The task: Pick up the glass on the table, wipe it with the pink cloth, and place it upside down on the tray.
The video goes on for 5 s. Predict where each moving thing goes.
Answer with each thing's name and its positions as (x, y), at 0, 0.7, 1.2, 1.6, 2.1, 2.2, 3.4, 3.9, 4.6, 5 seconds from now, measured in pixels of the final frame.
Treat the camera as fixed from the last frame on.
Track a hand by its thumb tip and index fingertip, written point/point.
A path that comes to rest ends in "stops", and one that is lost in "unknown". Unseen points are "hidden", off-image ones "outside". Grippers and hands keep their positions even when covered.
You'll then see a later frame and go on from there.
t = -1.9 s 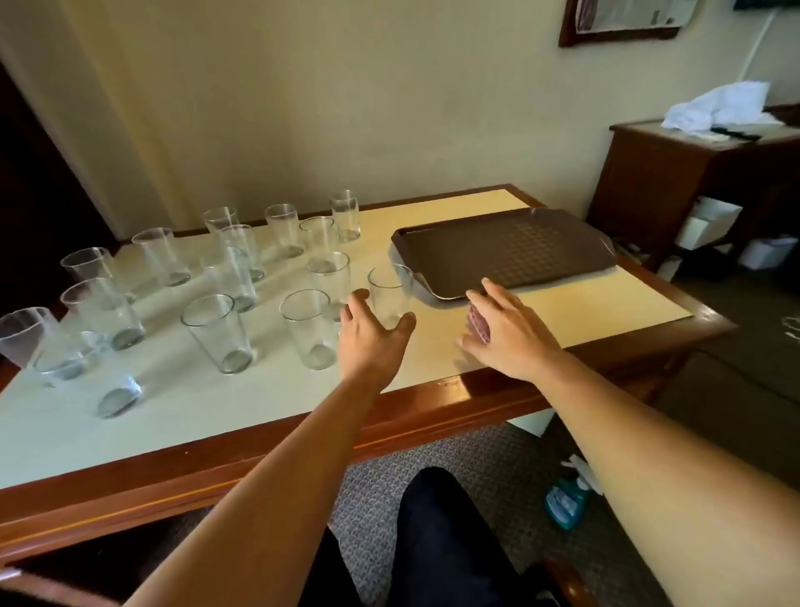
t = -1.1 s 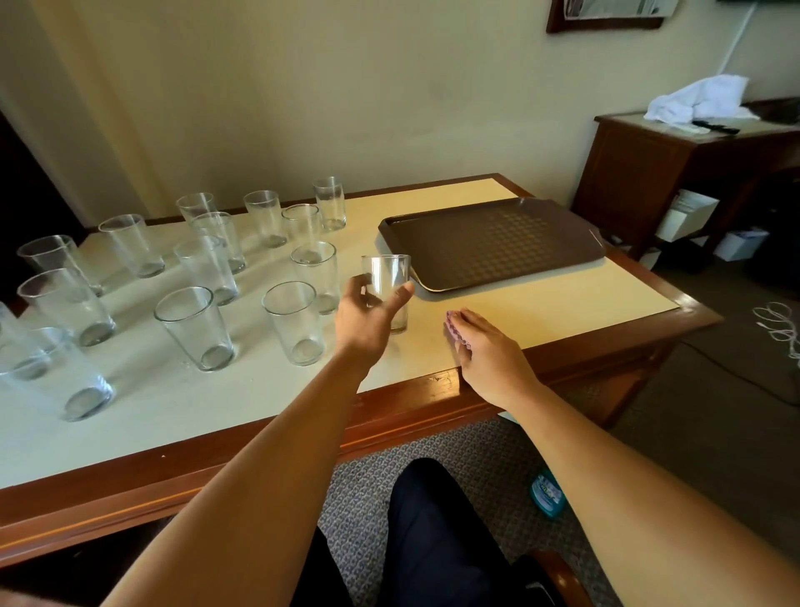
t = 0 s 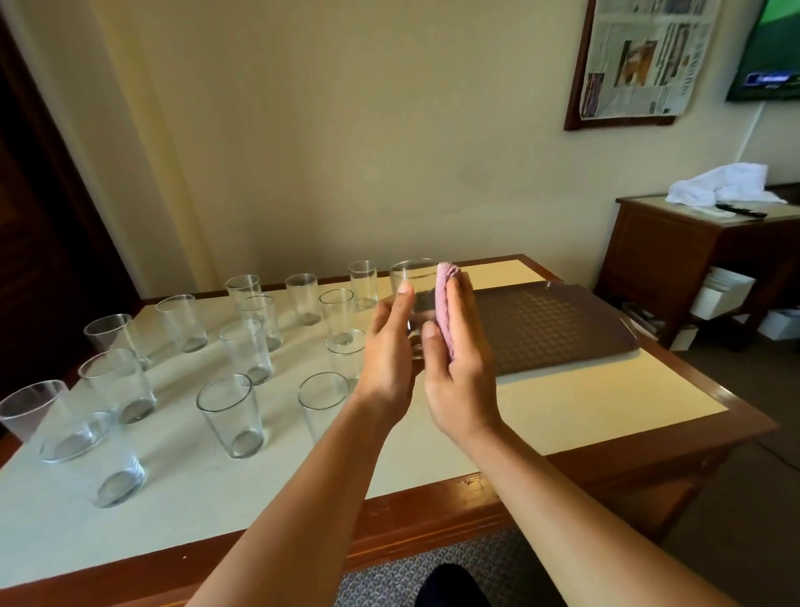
clear drinking glass: (418, 305) (419, 296) (402, 264) (402, 266) (411, 290) (414, 296) (413, 293) (423, 294) (417, 295) (415, 294)
pink cloth: (445, 304) (451, 272) (421, 280) (419, 293) (435, 274) (435, 260) (441, 300) (448, 291) (444, 318) (434, 318)
left hand: (413, 288)/(426, 301) (412, 274)/(430, 283) (406, 252)/(418, 259) (403, 256)/(409, 247) (423, 279)/(402, 258) (407, 281)/(405, 258) (416, 279)/(419, 265) (413, 289)/(424, 267) (436, 287)/(410, 268) (419, 292)/(415, 276)
right hand: (431, 321)/(455, 275) (441, 294)/(458, 246) (417, 315)/(430, 266) (419, 335)/(425, 288) (431, 312)/(441, 267) (433, 301)/(444, 254) (433, 334)/(441, 289) (441, 329)/(450, 283) (439, 359)/(444, 313) (435, 359)/(439, 310)

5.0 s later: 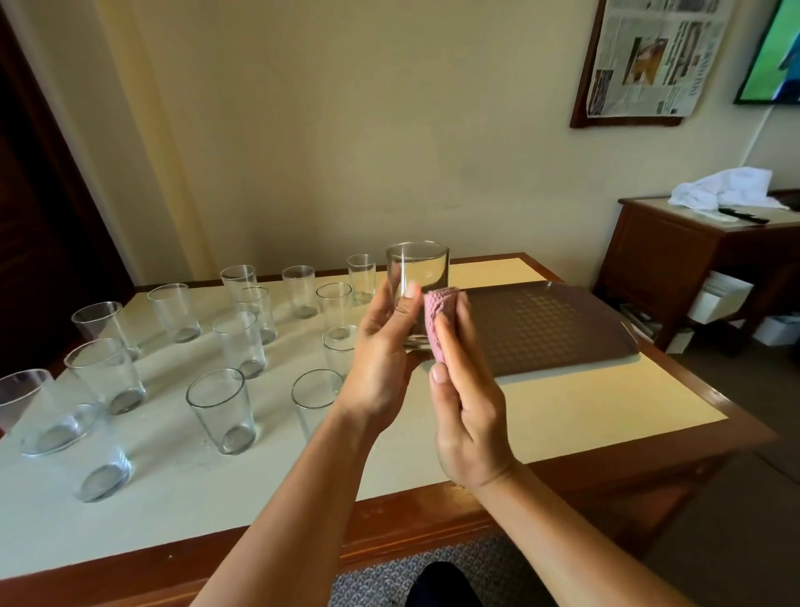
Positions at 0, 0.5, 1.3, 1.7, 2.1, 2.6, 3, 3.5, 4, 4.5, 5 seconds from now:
clear drinking glass: (416, 293) (424, 295) (412, 288) (409, 285) (412, 280) (418, 280) (418, 279) (382, 263) (385, 294) (406, 304) (392, 292)
pink cloth: (436, 319) (450, 301) (430, 302) (425, 302) (429, 279) (439, 260) (450, 241) (429, 263) (406, 275) (430, 267) (407, 302)
left hand: (422, 291)/(417, 274) (409, 285)/(439, 279) (401, 278)/(407, 261) (398, 277)/(418, 273) (414, 278)/(416, 267) (424, 293)/(417, 280) (439, 305)/(416, 265) (384, 265)/(367, 268) (370, 246)/(408, 264) (411, 273)/(422, 283) (383, 271)/(406, 271)
right hand: (436, 362)/(442, 311) (445, 340)/(455, 295) (427, 344)/(432, 295) (424, 345)/(427, 301) (430, 322)/(434, 277) (442, 300)/(447, 255) (455, 283)/(460, 238) (433, 315)/(433, 269) (416, 305)/(410, 259) (433, 303)/(439, 257) (412, 341)/(410, 294)

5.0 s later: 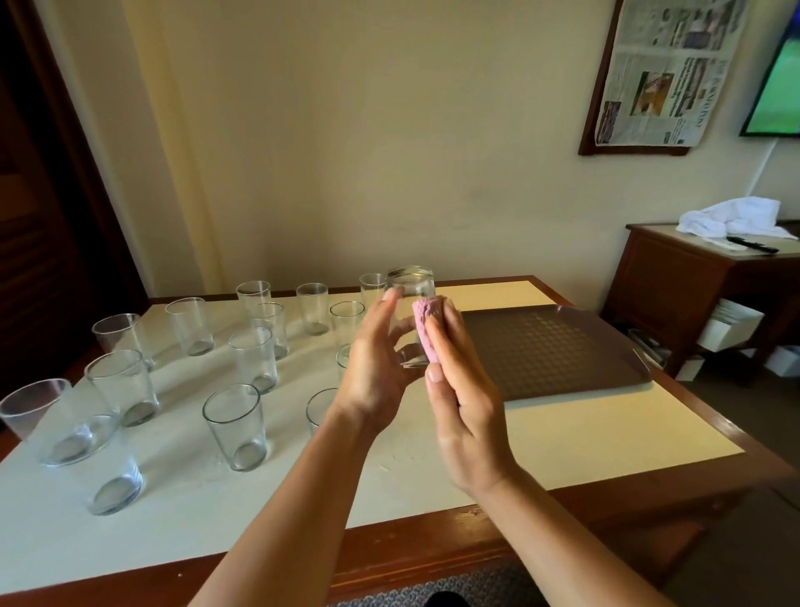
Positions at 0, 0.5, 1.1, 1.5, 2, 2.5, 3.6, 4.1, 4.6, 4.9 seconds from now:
clear drinking glass: (410, 314) (421, 323) (408, 316) (414, 316) (416, 327) (432, 338) (439, 346) (435, 356) (444, 368) (454, 369)
pink cloth: (426, 325) (441, 308) (429, 327) (430, 329) (435, 329) (460, 299) (443, 306) (433, 323) (454, 332) (469, 335)
left hand: (402, 294)/(423, 293) (422, 315)/(413, 282) (417, 312)/(417, 298) (422, 312)/(425, 306) (413, 312)/(419, 297) (427, 325)/(425, 301) (460, 372)/(440, 303) (463, 374)/(438, 315) (470, 395)/(444, 334) (477, 394)/(452, 335)
right hand: (429, 364)/(429, 317) (445, 343)/(446, 300) (433, 365)/(436, 319) (434, 367)/(440, 320) (435, 369)/(441, 320) (458, 336)/(467, 292) (473, 318)/(439, 290) (462, 342)/(429, 309) (485, 344)/(453, 314) (498, 351)/(464, 322)

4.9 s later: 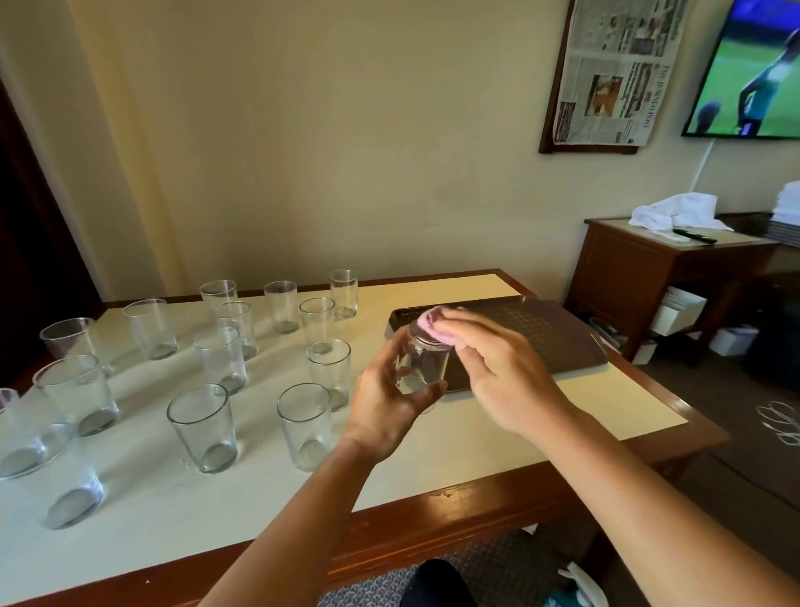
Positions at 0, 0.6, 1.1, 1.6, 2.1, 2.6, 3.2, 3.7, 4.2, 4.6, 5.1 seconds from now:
clear drinking glass: (422, 358) (436, 326) (425, 316) (420, 307) (415, 300) stops
clear drinking glass: (308, 427) (308, 427) (308, 427) (308, 427) (308, 427) (308, 427) (308, 427) (308, 427) (302, 408) (315, 393) (300, 402)
pink cloth: (435, 324) (479, 330) (456, 354) (455, 355) (454, 354) (455, 355) (418, 386) (372, 407) (360, 423) stops
left hand: (445, 381)/(420, 325) (453, 337)/(430, 311) (444, 322)/(413, 298) (436, 315)/(409, 291) (424, 312)/(401, 297) (428, 318)/(405, 300) (409, 406)/(396, 383) (325, 441)/(282, 420) (322, 417)/(303, 410) (325, 418)/(298, 393) (277, 374)/(299, 385)
right hand: (463, 338)/(430, 312) (494, 338)/(479, 320) (468, 375)/(455, 353) (469, 378)/(458, 354) (468, 377)/(458, 353) (474, 381)/(457, 355) (436, 404)/(412, 376) (391, 420)/(364, 393) (382, 446)/(362, 412) (375, 447)/(362, 410) (374, 446)/(359, 410)

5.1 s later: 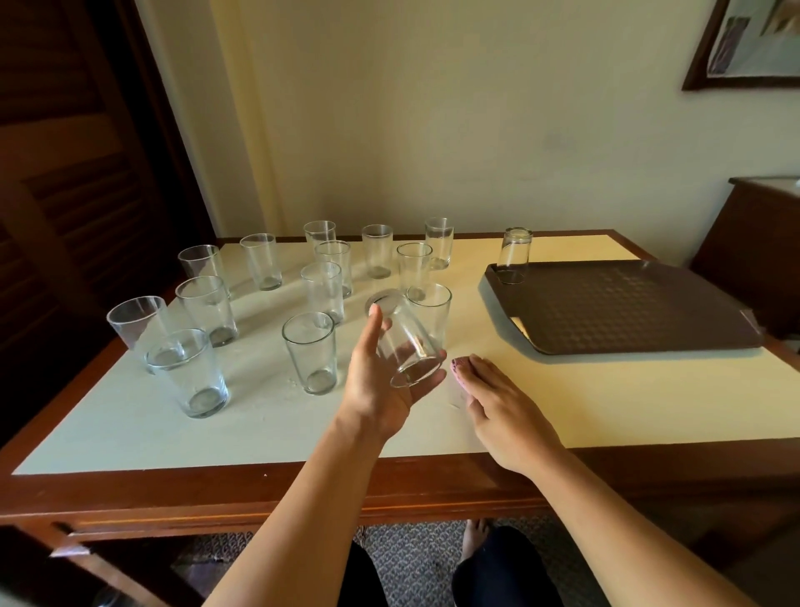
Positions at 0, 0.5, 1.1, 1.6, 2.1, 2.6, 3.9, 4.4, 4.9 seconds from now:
clear drinking glass: (405, 338) (429, 331) (439, 310) (455, 317) (447, 302) (452, 318) (450, 315) (425, 300) (450, 298)
pink cloth: (458, 372) (441, 303) (456, 320) (484, 285) (472, 305) (468, 323) (473, 282) (444, 309) (457, 303)
left hand: (385, 306)/(403, 321) (419, 308)/(437, 302) (433, 300)/(433, 295) (481, 329)/(458, 297) (461, 302)/(451, 275) (445, 315)/(441, 281) (449, 315)/(445, 280) (427, 294)/(452, 283) (430, 294)/(437, 264)
right hand: (470, 395)/(456, 357) (449, 337)/(448, 291) (461, 360)/(457, 316) (483, 325)/(486, 279) (472, 351)/(470, 298) (471, 367)/(465, 315) (477, 328)/(475, 277) (458, 357)/(448, 307) (468, 353)/(459, 306)

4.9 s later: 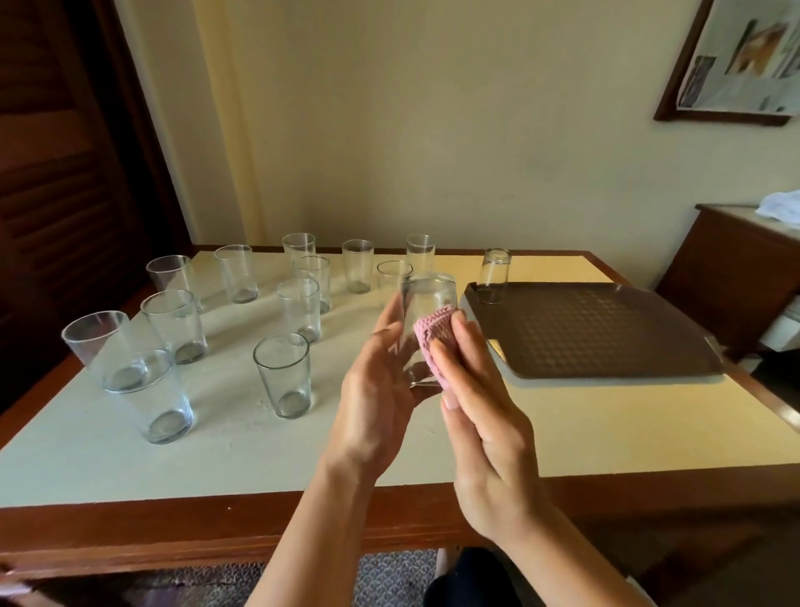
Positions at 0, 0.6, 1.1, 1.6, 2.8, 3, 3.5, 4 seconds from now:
clear drinking glass: (428, 329) (417, 322) (424, 318) (439, 317) (439, 314) (444, 316) (455, 313) (432, 295)
pink cloth: (434, 338) (434, 317) (450, 333) (469, 294) (471, 285) (468, 302) (485, 276) (453, 310)
left hand: (406, 327)/(415, 293) (412, 317)/(430, 298) (413, 312)/(430, 287) (459, 326)/(441, 284) (461, 327)/(438, 274) (437, 321)/(438, 274) (453, 322)/(445, 271) (443, 304)/(447, 277)
right hand: (443, 389)/(436, 341) (447, 366)/(442, 317) (448, 379)/(455, 320) (474, 335)/(476, 283) (471, 337)/(474, 282) (470, 350)/(472, 296) (485, 325)/(491, 270) (459, 362)/(461, 305)

